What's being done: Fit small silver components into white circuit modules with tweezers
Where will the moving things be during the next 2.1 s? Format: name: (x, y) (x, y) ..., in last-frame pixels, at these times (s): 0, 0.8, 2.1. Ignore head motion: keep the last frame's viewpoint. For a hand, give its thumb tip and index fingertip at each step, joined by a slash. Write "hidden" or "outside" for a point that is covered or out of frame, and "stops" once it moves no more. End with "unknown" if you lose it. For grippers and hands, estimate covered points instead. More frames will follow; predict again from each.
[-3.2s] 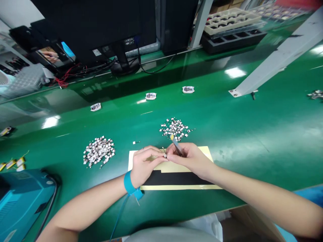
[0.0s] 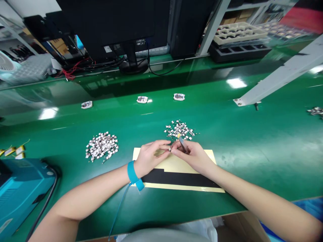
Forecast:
metal tweezers with yellow end: (183, 144) (215, 120) hidden
white circuit module: (179, 97) (179, 97) (159, 110)
left hand: (170, 152)/(171, 143) (176, 137)/(177, 129) (152, 127)/(153, 100)
right hand: (172, 151)/(173, 153) (199, 132)/(201, 131) unknown

